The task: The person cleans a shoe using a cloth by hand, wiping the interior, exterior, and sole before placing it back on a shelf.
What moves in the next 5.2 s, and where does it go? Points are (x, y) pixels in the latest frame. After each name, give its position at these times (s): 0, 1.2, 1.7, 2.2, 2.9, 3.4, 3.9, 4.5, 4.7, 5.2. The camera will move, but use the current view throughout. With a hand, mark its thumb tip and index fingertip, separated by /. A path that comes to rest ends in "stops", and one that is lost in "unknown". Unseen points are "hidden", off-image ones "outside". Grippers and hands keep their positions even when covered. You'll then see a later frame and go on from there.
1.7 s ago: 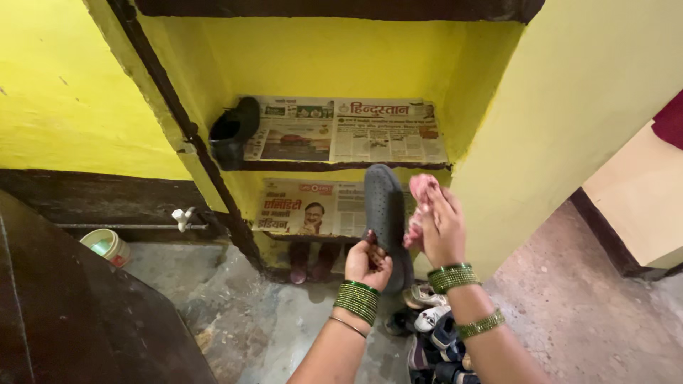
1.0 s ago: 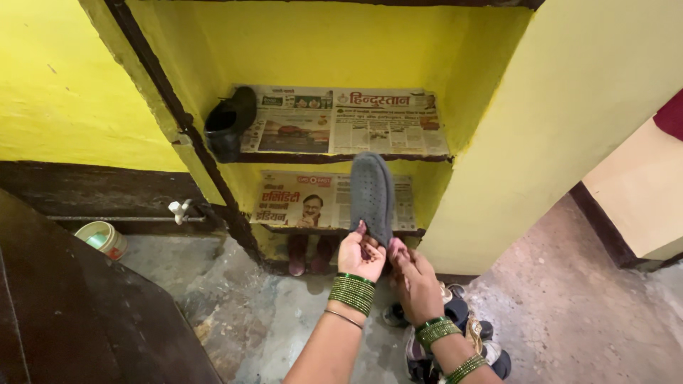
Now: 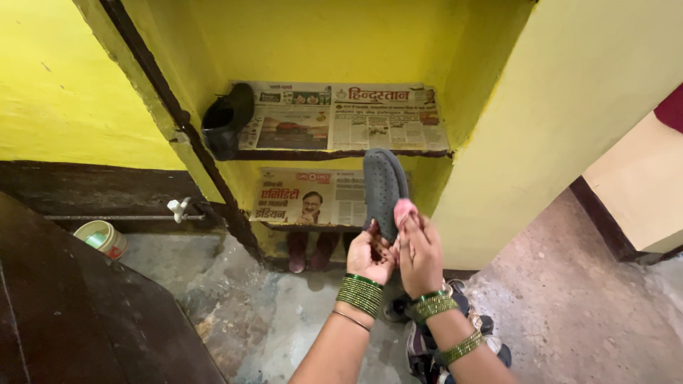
grey perforated slip-on shoe: (384, 203) (393, 206) (377, 224) (358, 227) (363, 231) (372, 235) (362, 234) (392, 226) (401, 227) (397, 231)
pink cloth: (404, 215) (431, 274) (437, 254) (441, 238) (414, 234) (423, 226) (395, 232) (433, 272) (431, 272) (426, 273)
left hand: (372, 226)/(374, 224) (410, 231)/(404, 226) (400, 234)/(392, 235) (396, 248)/(392, 247) (387, 239)/(381, 244) (395, 239)/(388, 246) (392, 241)/(389, 244) (382, 230)/(384, 229) (391, 230)/(393, 232) (410, 236)/(405, 227)
right hand: (404, 235)/(407, 215) (446, 238)/(447, 230) (454, 228)/(451, 229) (384, 227)/(377, 215) (432, 251)/(417, 239) (422, 234)/(423, 226) (401, 241)/(392, 235) (425, 249)/(435, 240) (429, 245)/(438, 231) (433, 243)/(434, 231)

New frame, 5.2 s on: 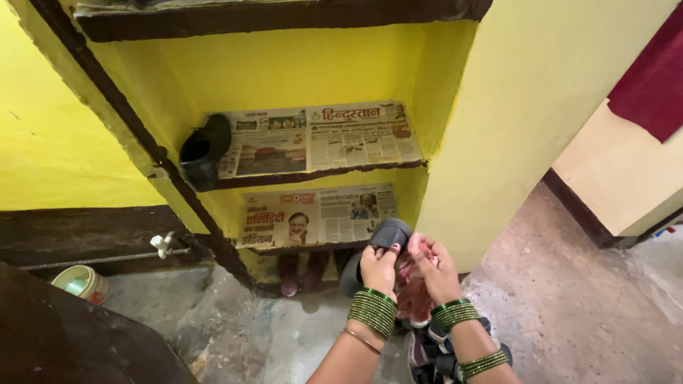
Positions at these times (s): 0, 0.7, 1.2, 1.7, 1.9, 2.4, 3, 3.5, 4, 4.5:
grey perforated slip-on shoe: (382, 241) (369, 234) (374, 227) (381, 226) (380, 224) (377, 235) (367, 237) (374, 236) (365, 242) (373, 253)
pink cloth: (414, 279) (393, 231) (389, 216) (395, 238) (392, 255) (410, 248) (392, 259) (386, 218) (392, 261) (386, 239)
left hand: (395, 245)/(389, 237) (374, 235)/(371, 228) (368, 227)/(366, 226) (370, 231)/(366, 227) (365, 229)/(361, 225) (359, 237)/(354, 232) (350, 235)/(347, 230) (369, 239)/(367, 232) (355, 238)/(352, 233) (375, 252)/(379, 246)
right hand: (417, 249)/(417, 237) (404, 246)/(397, 230) (393, 223)/(392, 207) (396, 255)/(394, 237) (392, 266)/(390, 252) (413, 243)/(412, 229) (397, 269)/(391, 258) (393, 225)/(389, 210) (397, 269)/(391, 256) (383, 269)/(385, 236)

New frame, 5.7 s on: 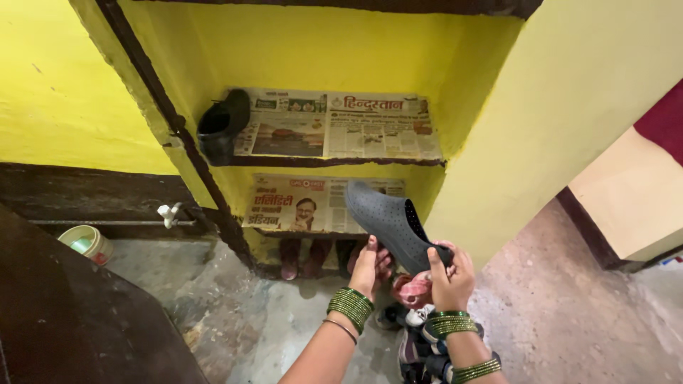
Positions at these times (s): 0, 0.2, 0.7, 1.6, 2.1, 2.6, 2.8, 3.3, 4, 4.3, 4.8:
grey perforated slip-on shoe: (395, 226) (394, 223) (381, 228) (409, 237) (402, 251) (400, 250) (385, 239) (393, 242) (370, 216) (366, 227) (372, 211)
pink cloth: (414, 289) (412, 292) (434, 291) (437, 203) (450, 215) (429, 221) (414, 256) (434, 225) (380, 232) (412, 238) (383, 200)
left hand: (371, 239)/(380, 241) (364, 224)/(385, 225) (356, 221)/(363, 219) (401, 246)/(391, 222) (378, 242)/(390, 239) (367, 235)/(390, 240) (352, 229)/(384, 228) (371, 235)/(378, 232) (359, 232)/(369, 230) (344, 223)/(353, 221) (369, 228)/(375, 224)
right hand: (432, 251)/(440, 245) (432, 255)/(437, 250) (445, 259)/(443, 253) (446, 204)/(439, 187) (457, 188)/(460, 172) (428, 205)/(426, 194) (416, 231)/(407, 225) (441, 197)/(445, 182) (382, 250)/(377, 231) (410, 234)/(403, 224) (383, 215)/(384, 194)

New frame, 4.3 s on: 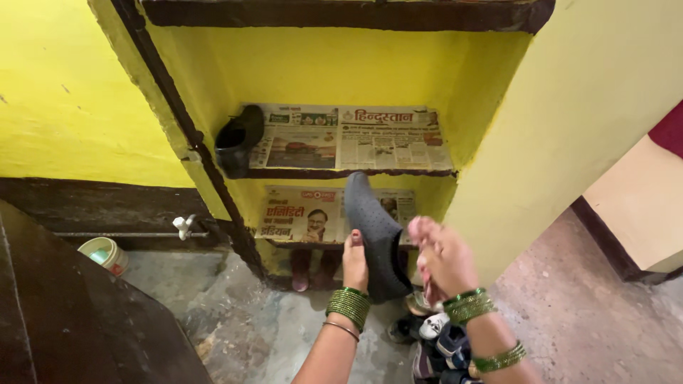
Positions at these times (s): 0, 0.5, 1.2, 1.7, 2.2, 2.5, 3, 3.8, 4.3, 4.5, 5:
grey perforated slip-on shoe: (377, 237) (382, 221) (349, 228) (373, 239) (398, 258) (375, 254) (397, 263) (406, 271) (409, 266) (407, 265) (403, 264)
pink cloth: (424, 247) (393, 210) (414, 259) (430, 241) (422, 205) (416, 281) (413, 217) (417, 206) (458, 214) (421, 216) (467, 218)
left hand: (356, 233)/(364, 231) (380, 238)/(385, 234) (326, 229)/(333, 223) (340, 232)/(375, 225) (367, 242)/(404, 245) (345, 244)/(379, 238) (367, 243)/(391, 251) (388, 251)/(401, 255) (397, 257)/(394, 247) (400, 256)/(394, 241) (391, 255)/(387, 246)
right hand: (421, 243)/(415, 233) (394, 224)/(394, 203) (403, 286)/(388, 263) (437, 233)/(440, 217) (424, 215)/(424, 201) (415, 261)/(407, 246) (425, 233)/(412, 220) (434, 232)/(414, 211) (462, 215)/(456, 199) (437, 241)/(418, 220) (472, 217)/(467, 199)

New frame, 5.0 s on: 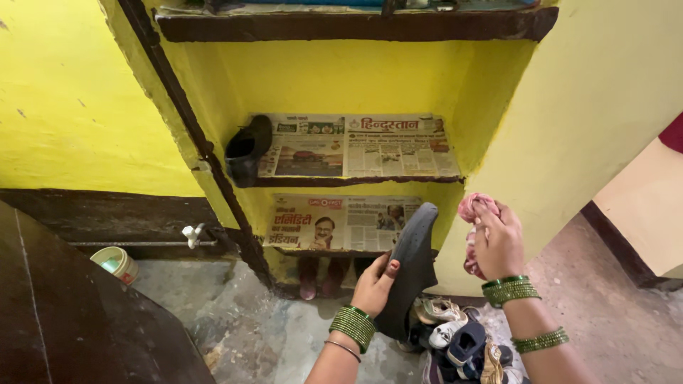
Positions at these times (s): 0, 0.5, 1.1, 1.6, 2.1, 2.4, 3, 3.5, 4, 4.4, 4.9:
grey perforated slip-on shoe: (410, 271) (413, 275) (404, 278) (419, 277) (397, 270) (400, 262) (420, 249) (419, 245) (410, 256) (411, 260) (384, 236)
pink cloth: (474, 224) (462, 214) (412, 247) (450, 219) (443, 297) (437, 326) (446, 315) (444, 291) (443, 297) (428, 215) (407, 285)
left hand: (398, 263)/(394, 253) (398, 265)/(398, 259) (389, 260)/(398, 260) (392, 255)/(411, 262) (368, 255)/(398, 262) (367, 250)/(401, 252) (415, 265)/(421, 265) (437, 264)/(441, 261) (400, 257)/(402, 252) (403, 256)/(407, 252) (367, 243)/(369, 239)
right hand: (480, 223)/(474, 206) (468, 226)/(461, 210) (421, 273)/(403, 256) (456, 224)/(449, 206) (440, 259)/(433, 254) (420, 280)/(420, 272) (445, 273)/(448, 258) (442, 278)/(446, 261) (451, 267)/(454, 250) (427, 223)/(430, 203) (417, 297)/(407, 285)

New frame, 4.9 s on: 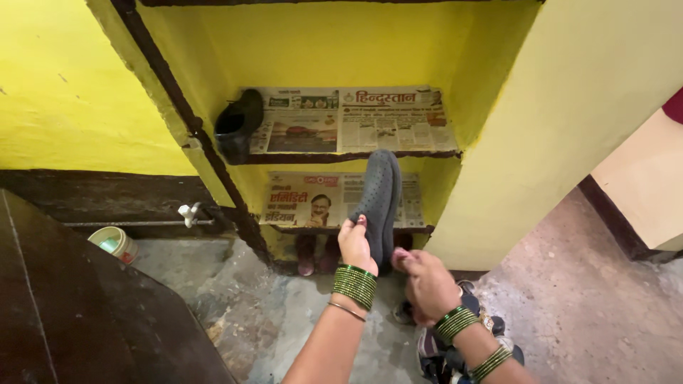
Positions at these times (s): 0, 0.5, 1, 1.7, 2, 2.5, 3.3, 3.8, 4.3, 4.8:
grey perforated slip-on shoe: (379, 211) (388, 215) (374, 198) (379, 207) (383, 196) (370, 207) (364, 211) (379, 215) (390, 230) (363, 251)
pink cloth: (402, 259) (407, 191) (387, 221) (401, 220) (392, 207) (418, 257) (422, 295) (406, 296) (424, 284) (396, 226)
left hand: (362, 219)/(365, 214) (373, 219)/(375, 217) (360, 216)/(363, 215) (366, 218)/(365, 221) (372, 216)/(372, 220) (348, 214)/(345, 219) (342, 214)/(341, 222) (360, 215)/(361, 225) (404, 235)/(404, 237) (399, 249)/(399, 253)
right hand: (412, 272)/(402, 260) (405, 189)/(412, 167) (388, 253)/(384, 227) (410, 223)/(405, 204) (396, 236)/(393, 209) (419, 271)/(413, 260) (421, 266)/(423, 257) (424, 243)/(420, 254) (433, 237)/(435, 239) (409, 238)/(402, 223)

